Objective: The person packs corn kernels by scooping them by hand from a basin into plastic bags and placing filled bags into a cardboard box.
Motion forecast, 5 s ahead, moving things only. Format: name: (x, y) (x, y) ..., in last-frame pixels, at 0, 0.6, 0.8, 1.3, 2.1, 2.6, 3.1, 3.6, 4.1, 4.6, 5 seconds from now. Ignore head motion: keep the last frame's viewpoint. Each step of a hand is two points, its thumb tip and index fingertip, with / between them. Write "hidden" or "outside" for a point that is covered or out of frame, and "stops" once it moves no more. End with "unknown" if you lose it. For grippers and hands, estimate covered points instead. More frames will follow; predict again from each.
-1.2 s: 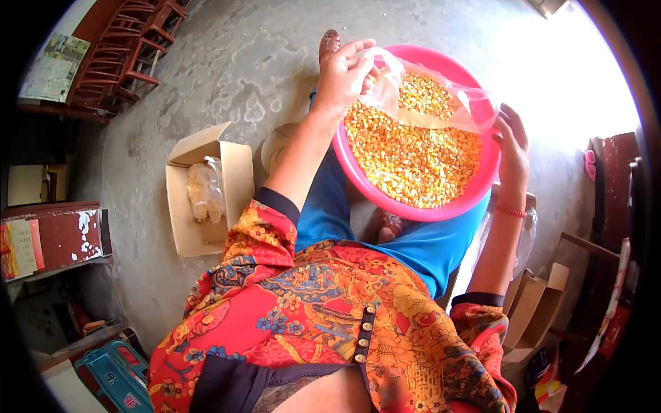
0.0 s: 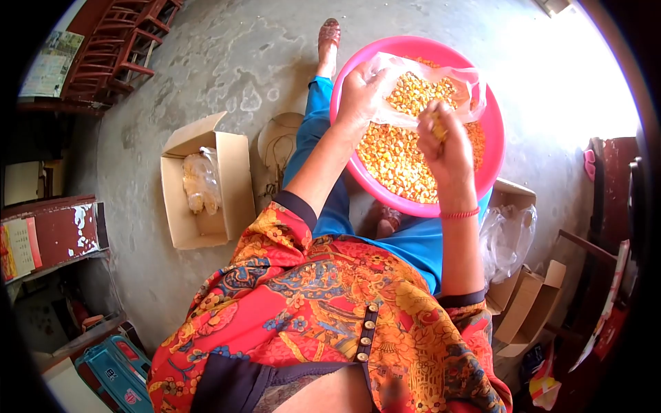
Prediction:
clear plastic bag for corn kernels: (426, 93) (422, 92) (421, 97) (419, 100) (404, 103) (387, 112) (397, 111) (405, 147) (400, 153) (403, 154) (419, 147)
left hand: (397, 73)/(396, 63) (388, 72)/(391, 68) (382, 79)/(385, 71) (370, 88)/(375, 80) (374, 92)/(379, 86) (376, 104)/(377, 110) (423, 158)/(423, 116) (420, 170)/(400, 97) (408, 153)/(413, 131) (407, 145)/(419, 129) (421, 158)/(405, 100)
right hand: (442, 105)/(432, 110) (381, 146)/(376, 144) (376, 163)/(375, 160) (401, 143)/(398, 154) (428, 110)/(426, 103) (437, 137)/(432, 129) (458, 147)/(451, 135) (438, 148)/(428, 143) (425, 150)/(421, 141) (399, 159)/(403, 146) (423, 143)/(424, 135)

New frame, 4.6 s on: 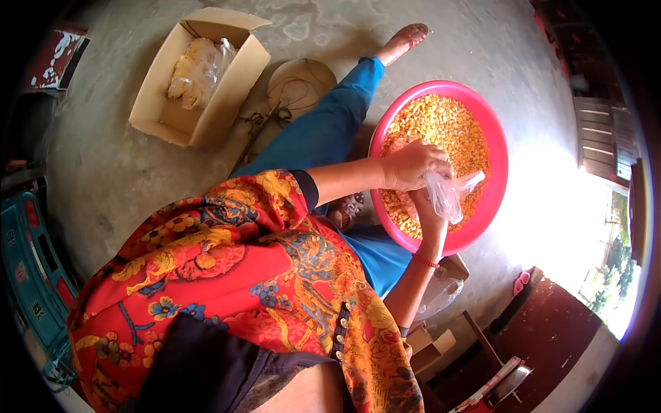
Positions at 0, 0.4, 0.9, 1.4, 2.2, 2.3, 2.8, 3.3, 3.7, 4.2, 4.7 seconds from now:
clear plastic bag for corn kernels: (432, 192) (445, 195) (408, 184) (395, 139) (182, 98) (184, 99) (195, 93) (198, 81) stops
left hand: (432, 184)/(451, 181) (437, 203)/(463, 155) (426, 211)/(442, 194) (403, 96)/(417, 107) (198, 100)/(200, 103) (206, 107)/(205, 112) (201, 116)/(203, 118) (191, 119)/(191, 116) (205, 77)/(206, 65) (443, 93)/(449, 73) (438, 93)/(450, 77)
right hand: (413, 187)/(422, 178) (442, 191)/(445, 184) (413, 182)/(420, 173) (476, 204)/(478, 196) (447, 193)/(446, 186) (441, 192)/(440, 186) (397, 201)/(396, 196) (397, 200)/(397, 195) (396, 202)/(396, 199) (399, 208)/(398, 205) (403, 212)/(402, 210)

